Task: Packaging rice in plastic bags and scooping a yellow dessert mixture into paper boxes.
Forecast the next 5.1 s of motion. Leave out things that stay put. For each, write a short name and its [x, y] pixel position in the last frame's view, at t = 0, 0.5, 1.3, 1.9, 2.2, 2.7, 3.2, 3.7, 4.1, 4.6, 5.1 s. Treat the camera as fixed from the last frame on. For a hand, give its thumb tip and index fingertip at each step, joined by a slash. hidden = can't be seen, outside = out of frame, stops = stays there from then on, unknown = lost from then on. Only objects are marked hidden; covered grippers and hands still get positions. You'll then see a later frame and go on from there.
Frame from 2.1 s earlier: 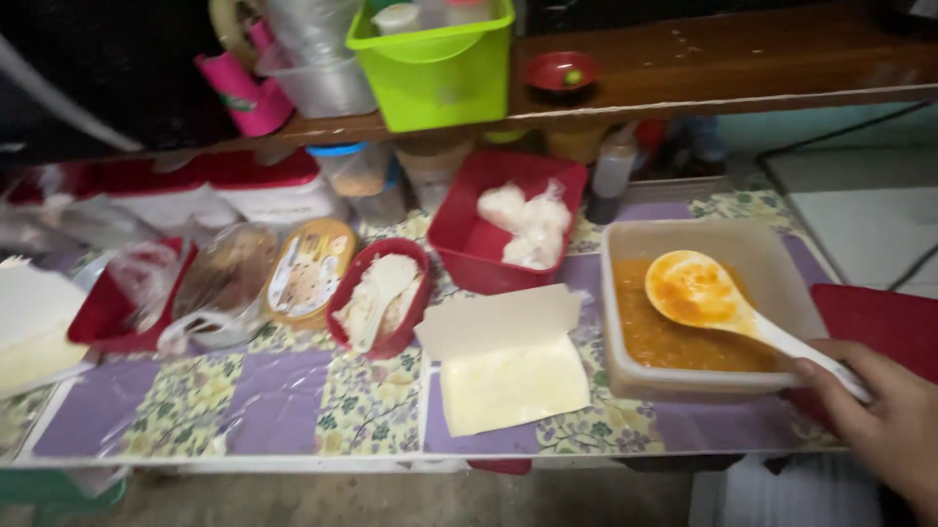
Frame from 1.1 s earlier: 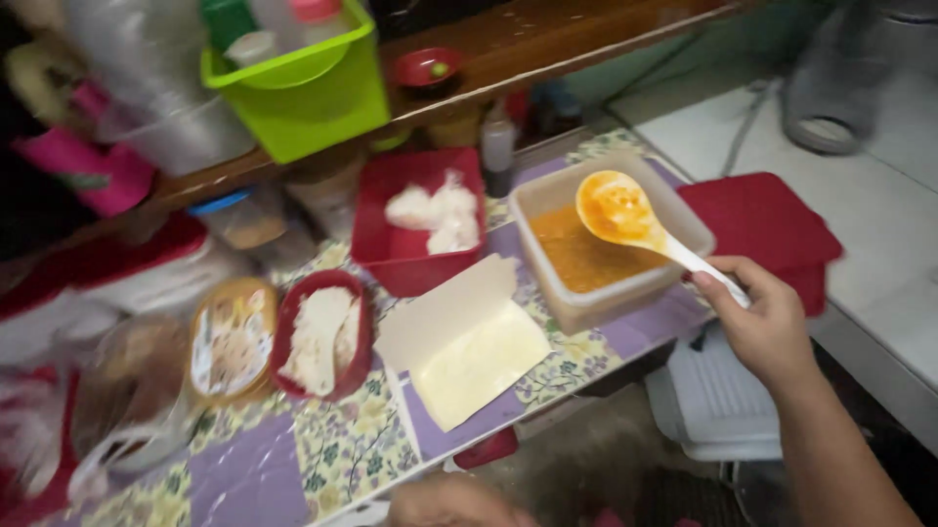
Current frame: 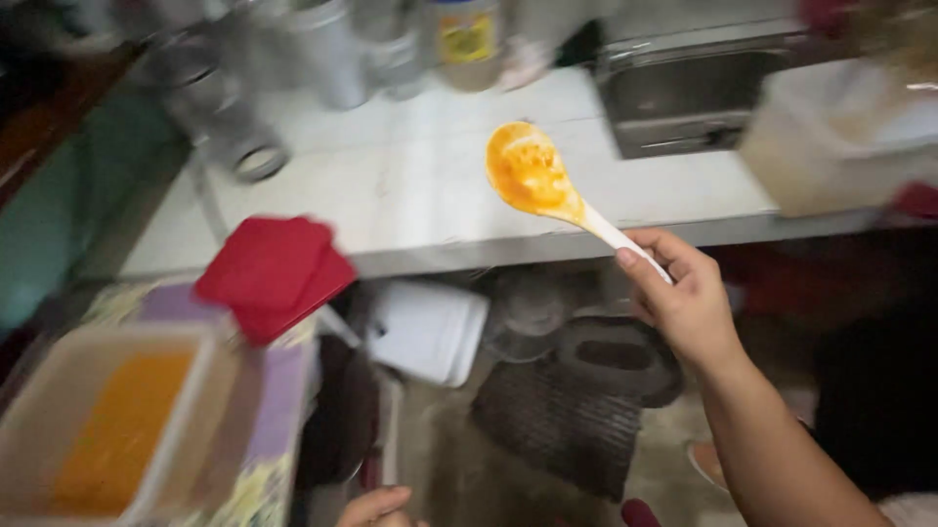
white plastic ladle: [567, 203] outside outside outside outside outside outside [648, 161] [246, 321] [142, 359] [156, 400]
right hand: [624, 254]/[613, 243] outside outside outside outside outside outside [737, 197]/[724, 173] [323, 317]/[309, 292] [199, 336]/[177, 335] [178, 360]/[178, 361]

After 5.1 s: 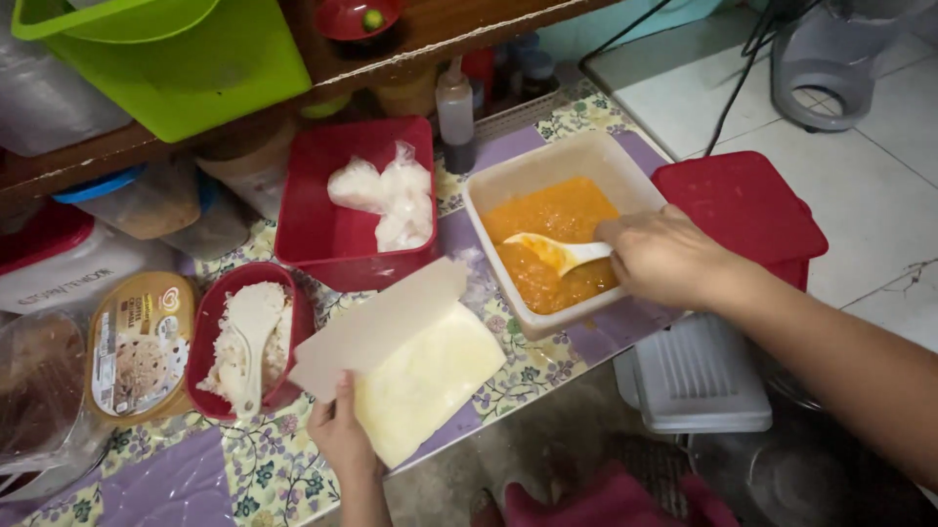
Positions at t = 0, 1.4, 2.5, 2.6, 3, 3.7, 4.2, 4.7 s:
white plastic ladle: [569, 255] [631, 190] [586, 236] [586, 235] [570, 246] [605, 232] [577, 247] [590, 243]
white paper box with lid: [403, 365] [354, 280] [353, 357] [351, 359] [353, 373] stops
left hand: [348, 375]/[356, 375] [264, 325]/[309, 284] [298, 381]/[286, 369] [298, 387]/[275, 376] [267, 437]/[210, 439] [342, 409]/[298, 391] [375, 389]/[338, 362] [523, 305]/[526, 257]
right hand: [618, 252]/[612, 248] [719, 203]/[708, 203] [655, 243]/[646, 224] [653, 249]/[648, 229] [638, 262]/[637, 251] [656, 267]/[649, 271] [660, 284]/[643, 255] [655, 295]/[649, 266]

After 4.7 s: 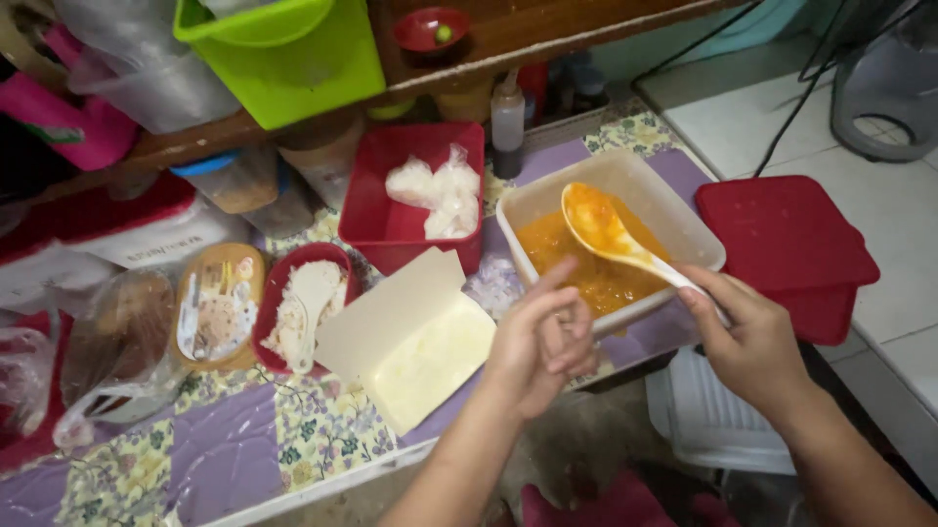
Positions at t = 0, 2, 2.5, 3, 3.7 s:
white plastic ladle: [629, 247] [639, 249] [639, 242] [639, 247] [605, 223]

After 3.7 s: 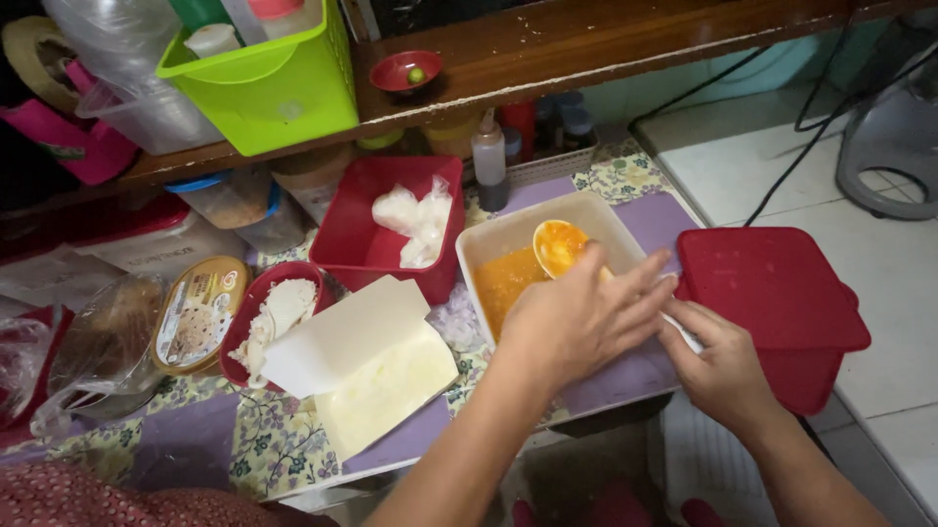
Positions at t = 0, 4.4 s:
white plastic ladle: [580, 259] [603, 279]
left hand: [605, 323]/[662, 300] outside/[167, 506]
right hand: [662, 328]/[657, 307] [636, 320]/[641, 295]

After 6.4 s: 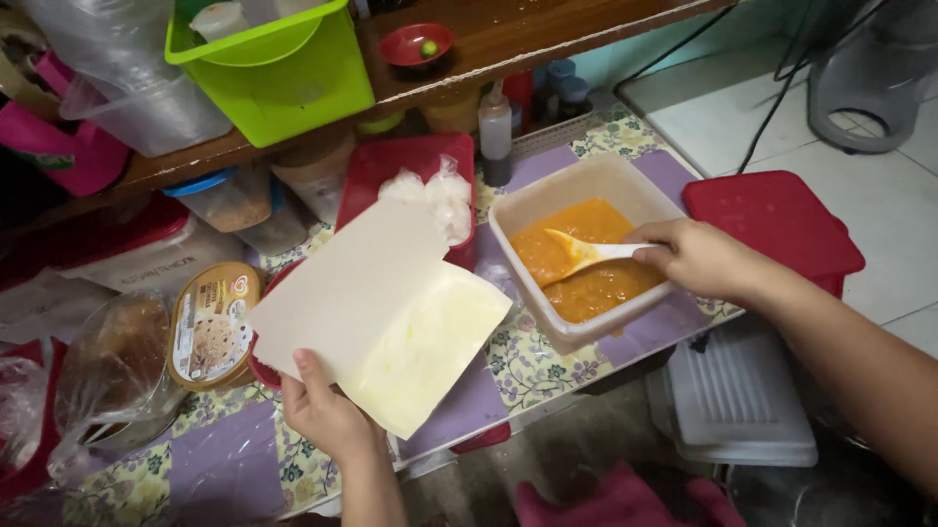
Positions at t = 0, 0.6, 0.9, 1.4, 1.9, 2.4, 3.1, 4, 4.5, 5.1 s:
white plastic ladle: [598, 252] [640, 197] [626, 165] [513, 223] [554, 209] [596, 208] [588, 264] [675, 161] [539, 247] [569, 207]
white paper box with lid: [387, 316] [409, 264] [449, 244] [450, 252] [443, 244] [447, 241] [436, 248] [447, 241] [452, 226] [457, 225]
left hand: [297, 354]/[311, 338] [312, 295]/[332, 279] [349, 268]/[369, 253] [352, 259]/[372, 242] [347, 261]/[372, 250] [350, 260]/[376, 248] [346, 268]/[366, 255] [358, 259]/[379, 248] [369, 248]/[388, 234] [364, 240]/[384, 228]
right hand: [640, 256]/[627, 243] [715, 215]/[702, 197] [726, 178]/[712, 159] [607, 244]/[586, 208] [651, 235]/[626, 206] [681, 234]/[664, 205] [626, 263]/[613, 251] [765, 189]/[749, 168] [621, 273]/[597, 239] [651, 245]/[635, 212]

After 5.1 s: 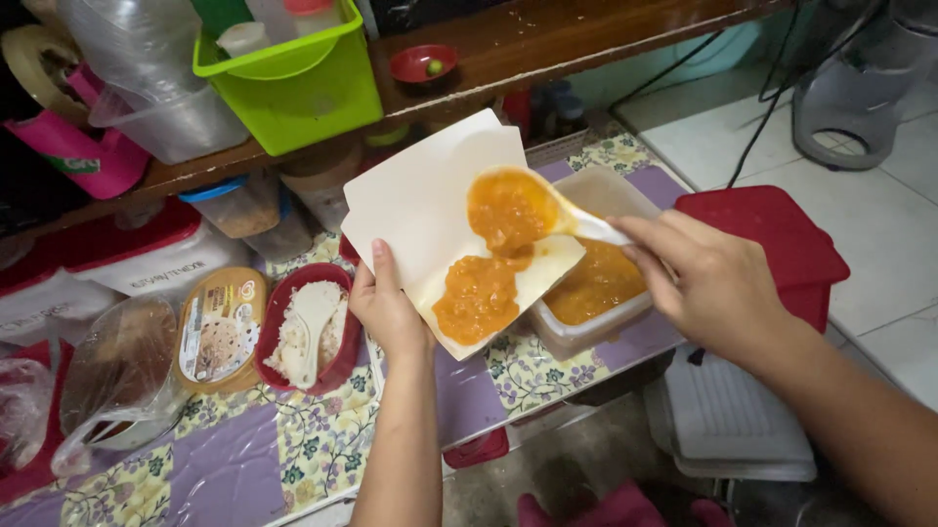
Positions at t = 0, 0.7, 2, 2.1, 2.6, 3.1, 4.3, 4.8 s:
white plastic ladle: [561, 217] [564, 235] [555, 223] [531, 256] [555, 224] [646, 219] [598, 192] [554, 220]
left hand: [374, 246]/[393, 236] [371, 240]/[393, 236] [370, 255]/[413, 242] [373, 255]/[418, 243] [380, 261]/[434, 246] [368, 272]/[410, 258] [372, 266]/[415, 251] [363, 262]/[412, 244]
right hand: [634, 250]/[620, 221] [646, 265]/[619, 245] [635, 246]/[612, 220] [618, 261]/[584, 251] [630, 252]/[608, 228] [699, 237]/[692, 214] [663, 216]/[657, 191] [642, 246]/[612, 215]

